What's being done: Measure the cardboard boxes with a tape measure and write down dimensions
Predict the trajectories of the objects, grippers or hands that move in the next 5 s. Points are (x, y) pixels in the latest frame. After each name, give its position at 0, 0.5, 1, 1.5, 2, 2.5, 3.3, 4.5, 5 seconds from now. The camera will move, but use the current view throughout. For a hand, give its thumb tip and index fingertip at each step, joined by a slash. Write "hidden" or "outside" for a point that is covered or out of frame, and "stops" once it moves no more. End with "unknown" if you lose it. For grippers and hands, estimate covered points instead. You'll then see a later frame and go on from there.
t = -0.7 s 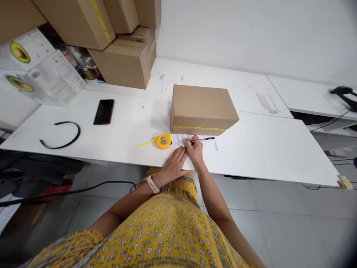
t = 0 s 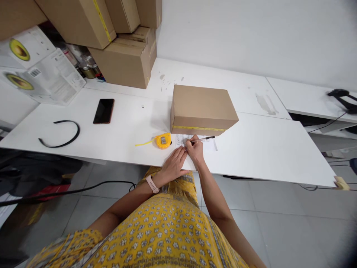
yellow tape measure: (163, 141) (163, 141) (163, 141) (171, 147) (187, 149) (162, 92) (162, 94) (209, 137) (212, 136)
black and clear pen: (203, 139) (203, 138) (228, 158) (250, 161) stops
right hand: (188, 141)/(190, 143) (188, 141)/(190, 143) (222, 143)/(221, 143) (241, 150)/(240, 144) (207, 143)/(205, 148) (243, 95)/(241, 103) (226, 100)/(227, 106) (218, 89)/(214, 87) (209, 88)/(204, 86)

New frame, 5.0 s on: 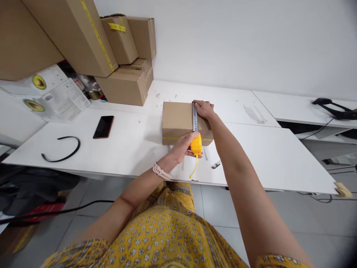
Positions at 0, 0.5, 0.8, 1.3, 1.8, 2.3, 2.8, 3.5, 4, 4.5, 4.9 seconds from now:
yellow tape measure: (196, 144) (200, 148) (202, 148) (202, 150) (169, 142) (186, 196) (179, 178) (149, 149) stops
black and clear pen: (216, 165) (216, 165) (216, 165) (216, 165) (216, 165) (216, 165) (216, 165) (223, 163) (187, 158) (190, 154) (189, 152)
left hand: (201, 133)/(200, 140) (205, 135)/(202, 144) (207, 136)/(203, 144) (208, 137)/(203, 145) (173, 136)/(168, 133) (189, 200)/(191, 189) (182, 189)/(179, 161) (167, 162)/(169, 150) (182, 183)/(184, 164) (179, 179)/(182, 164) (178, 178)/(182, 164)
right hand: (196, 103)/(192, 102) (192, 104)/(191, 105) (191, 105)/(191, 105) (190, 103)/(191, 103) (244, 154)/(246, 151) (239, 152)/(221, 147) (191, 167)/(189, 163) (227, 158)/(225, 155) (191, 152)/(184, 152) (179, 152)/(182, 154) (180, 153)/(183, 157)

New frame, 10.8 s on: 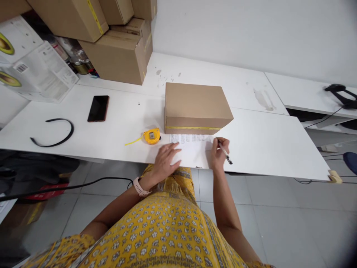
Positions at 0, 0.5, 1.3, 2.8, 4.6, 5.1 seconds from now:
yellow tape measure: (152, 136) (166, 143) (156, 98) (153, 91) (206, 137) (161, 129)
left hand: (179, 158)/(182, 148) (171, 148)/(167, 135) (161, 89)/(157, 88) (160, 81)/(156, 86) (216, 129)/(208, 133) (166, 124)/(161, 120)
right hand: (217, 139)/(217, 139) (226, 146)/(223, 140) (251, 85)/(245, 97) (221, 98)/(226, 105) (205, 70)/(205, 82) (230, 113)/(227, 106)

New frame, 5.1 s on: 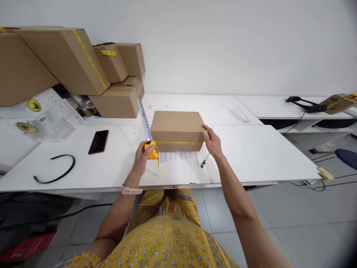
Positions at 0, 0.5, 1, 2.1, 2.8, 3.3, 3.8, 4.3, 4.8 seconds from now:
yellow tape measure: (151, 150) (161, 149) (182, 169) (181, 168) (173, 174) (173, 174) (176, 181) (154, 154) (151, 154)
black and clear pen: (205, 161) (205, 161) (205, 161) (205, 161) (205, 161) (205, 161) (205, 161) (209, 159) (211, 165)
oblong cardboard box with yellow tape: (177, 131) (178, 130) (180, 126) (179, 125) (177, 136) (171, 126) stops
left hand: (154, 146)/(151, 143) (167, 149)/(163, 140) (187, 169)/(184, 161) (186, 170)/(183, 160) (178, 183)/(176, 167) (177, 181)/(176, 167) (181, 193)/(176, 165) (154, 159)/(156, 146) (183, 185)/(182, 168)
right hand: (205, 131)/(203, 126) (200, 114)/(194, 115) (197, 111)/(186, 107) (195, 112)/(185, 109) (191, 133)/(192, 125) (186, 128)/(184, 124) (199, 155)/(197, 155) (208, 154)/(214, 151) (202, 161)/(202, 160)

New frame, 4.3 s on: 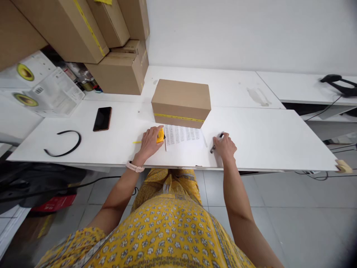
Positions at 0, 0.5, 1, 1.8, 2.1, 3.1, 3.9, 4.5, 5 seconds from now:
black and clear pen: (217, 143) (221, 149) (204, 144) stops
left hand: (160, 140)/(162, 127) (189, 166)/(188, 150) (184, 165)/(186, 156) stops
right hand: (217, 137)/(223, 134) (212, 145)/(212, 144) (187, 141)/(188, 147) (186, 145)/(190, 149) stops

